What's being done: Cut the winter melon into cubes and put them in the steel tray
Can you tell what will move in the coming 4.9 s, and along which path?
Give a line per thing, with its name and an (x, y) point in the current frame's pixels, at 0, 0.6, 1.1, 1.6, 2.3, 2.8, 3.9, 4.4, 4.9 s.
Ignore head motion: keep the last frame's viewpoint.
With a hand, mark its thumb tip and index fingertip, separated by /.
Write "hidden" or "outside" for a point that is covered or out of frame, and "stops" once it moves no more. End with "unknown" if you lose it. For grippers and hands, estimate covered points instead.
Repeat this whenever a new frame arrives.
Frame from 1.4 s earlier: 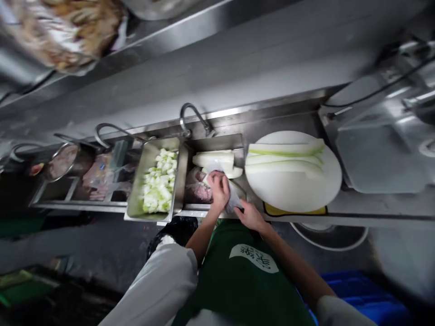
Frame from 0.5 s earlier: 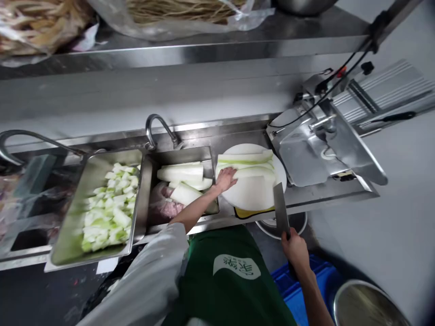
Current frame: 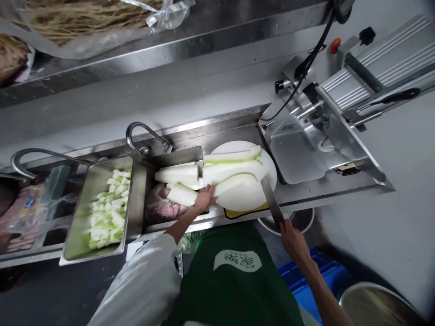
steel cleaver: (271, 199) (248, 189) (244, 191) (249, 183) (245, 186) (240, 187) (234, 194) (233, 191) (233, 188)
winter melon strip: (235, 182) (224, 196) (222, 197) (226, 188) (221, 192) (217, 195) (216, 198) (212, 200) (209, 201)
left hand: (216, 196)/(214, 188) (213, 215)/(210, 205) (213, 215)/(210, 206) (221, 202)/(217, 193) (208, 206)/(208, 211) (208, 207)/(208, 212) (209, 209)/(209, 214) unknown
right hand: (280, 224)/(280, 226) (263, 211)/(264, 211) (259, 213)/(260, 214) (262, 200)/(264, 202) (257, 201)/(259, 203) (255, 203)/(257, 205) (250, 208)/(253, 210) unknown

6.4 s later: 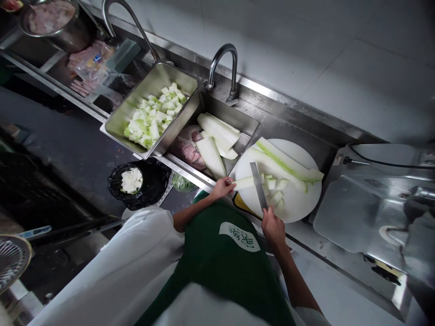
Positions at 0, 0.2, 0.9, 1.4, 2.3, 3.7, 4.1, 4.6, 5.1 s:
steel cleaver: (259, 187) (251, 187) (251, 187) (255, 186) (280, 195) hidden (262, 203) (255, 192) (161, 126)
pile of winter melon cubes: (275, 190) (275, 190) (275, 190) (275, 190) (275, 190) (292, 194) (289, 190) (270, 163) (133, 103)
left hand: (238, 183)/(233, 183) (238, 184)/(232, 183) (238, 181)/(232, 182) (240, 182)/(235, 182) (249, 182)/(250, 171) (265, 208)/(280, 189) (273, 201)/(282, 190) (263, 188)/(273, 175) (154, 115)/(148, 106)
right hand: (264, 211)/(264, 212) (260, 211)/(260, 212) (260, 211)/(260, 214) (261, 211)/(261, 214) (289, 225)/(294, 220) unknown

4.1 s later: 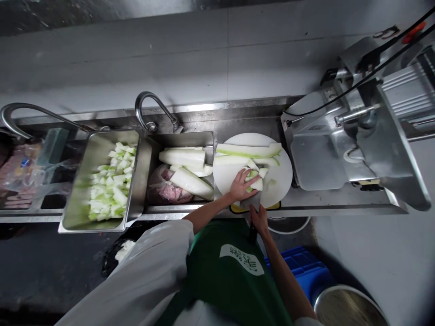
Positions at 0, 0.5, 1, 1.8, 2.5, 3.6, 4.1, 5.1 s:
steel cleaver: (251, 198) (238, 195) (120, 192) (217, 194) (283, 195) (275, 196) (272, 191) (257, 189)
long winter melon strip: (249, 150) (249, 150) (249, 150) (249, 150) (249, 150) (244, 155) (227, 194) (227, 205)
pile of winter melon cubes: (254, 179) (223, 172) (84, 189) hidden hidden hidden hidden hidden
handful of winter melon pieces: (271, 185) (271, 185) (271, 185) (271, 185) (182, 178) hidden hidden hidden
left hand: (258, 191)/(259, 177) (240, 187)/(241, 172) (109, 185)/(99, 181) (260, 189)/(260, 174) (186, 175)/(181, 171) (243, 165)/(247, 153) (231, 201)/(231, 188) (235, 211)/(231, 197)
right hand: (250, 204)/(253, 210) (233, 202)/(237, 209) (133, 204)/(139, 205) unknown

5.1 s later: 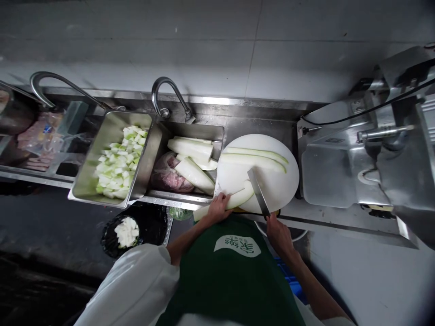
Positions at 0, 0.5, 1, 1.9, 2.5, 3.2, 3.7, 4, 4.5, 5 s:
steel cleaver: (258, 192) (259, 189) (256, 187) (254, 187) (253, 190) (256, 188) (256, 185) (249, 187) (244, 188) (249, 189)
long winter melon strip: (225, 203) (222, 193) (220, 192) (221, 194) (227, 190) (229, 186) (228, 186) (226, 186) (224, 188) (229, 187)
left hand: (232, 210)/(230, 195) (225, 202)/(228, 187) (225, 199)/(228, 185) (229, 198)/(229, 186) (232, 196)/(232, 184) (221, 186)/(217, 179) (214, 188)/(209, 188) (213, 190)/(208, 189) (211, 191)/(207, 193) (220, 190)/(215, 193)
right hand: (267, 219)/(267, 222) (274, 213)/(276, 215) (269, 207)/(271, 209) (263, 206)/(265, 208) (264, 212)/(264, 215) (266, 213)/(268, 216) (264, 209)/(267, 211) (258, 209)/(260, 211) (255, 210)/(256, 213) (260, 211)/(261, 215)

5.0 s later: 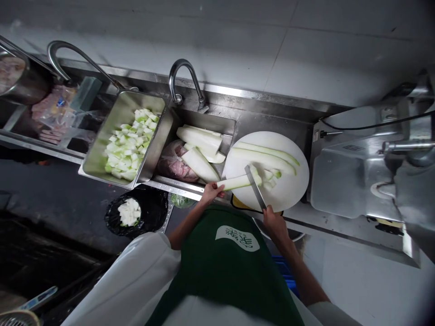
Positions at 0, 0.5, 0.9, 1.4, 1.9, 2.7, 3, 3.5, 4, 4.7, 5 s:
steel cleaver: (256, 187) (260, 187) (249, 186) (258, 187) (252, 187) (249, 185) (244, 188) (242, 187) (253, 186) (294, 209) (288, 212)
left hand: (227, 184)/(221, 187) (225, 187)/(221, 191) (225, 187)/(221, 192) (235, 186)/(230, 191) (234, 187)/(230, 191) (235, 187)/(231, 192) (235, 186)/(232, 192) (227, 186)/(224, 188) (232, 185)/(233, 186) (247, 191)/(256, 175) (256, 189)/(256, 172)
right hand: (265, 211)/(265, 214) (268, 209)/(269, 212) (260, 210)/(259, 213) (268, 212)/(270, 214) (262, 211)/(263, 214) (258, 207)/(260, 211) (255, 210)/(257, 214) (252, 211)/(254, 215) (268, 214)/(270, 216) (310, 246)/(313, 240) (281, 229)/(281, 236)

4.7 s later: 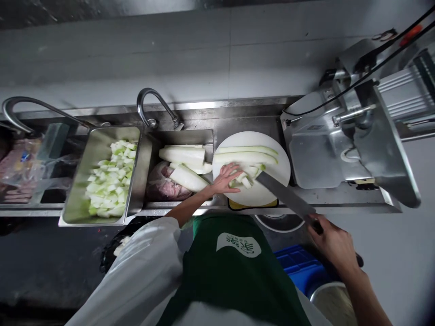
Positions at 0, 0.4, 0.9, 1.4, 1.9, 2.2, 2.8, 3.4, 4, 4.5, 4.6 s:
steel cleaver: (284, 194) (280, 198) (250, 188) (251, 190) (200, 175) (120, 190) (247, 188) (281, 202) (241, 192) (147, 190) (173, 187)
pile of winter melon cubes: (246, 176) (248, 176) (244, 177) (250, 178) (192, 168) (106, 184) hidden hidden hidden hidden hidden
handful of winter melon pieces: hidden hidden hidden hidden (249, 168) (249, 168) (250, 168) (251, 168) (237, 170) (92, 185) (102, 184)
left hand: (239, 191)/(242, 174) (247, 187)/(242, 170) (252, 192)/(248, 176) (256, 199)/(254, 183) (206, 185)/(195, 171) (112, 180)/(104, 177) (150, 173)/(152, 169) (255, 178)/(259, 174) (246, 172)/(243, 168) (95, 178)/(93, 178) (104, 176)/(100, 175)
right hand: (306, 223)/(308, 216) (279, 216)/(282, 223) (245, 202)/(248, 208) (243, 204)/(246, 210) (200, 199)/(207, 202) (126, 203)/(135, 202) (240, 211)/(246, 219) (275, 220)/(278, 228) (240, 205)/(243, 209) (168, 208)/(176, 212) (186, 206)/(193, 210)

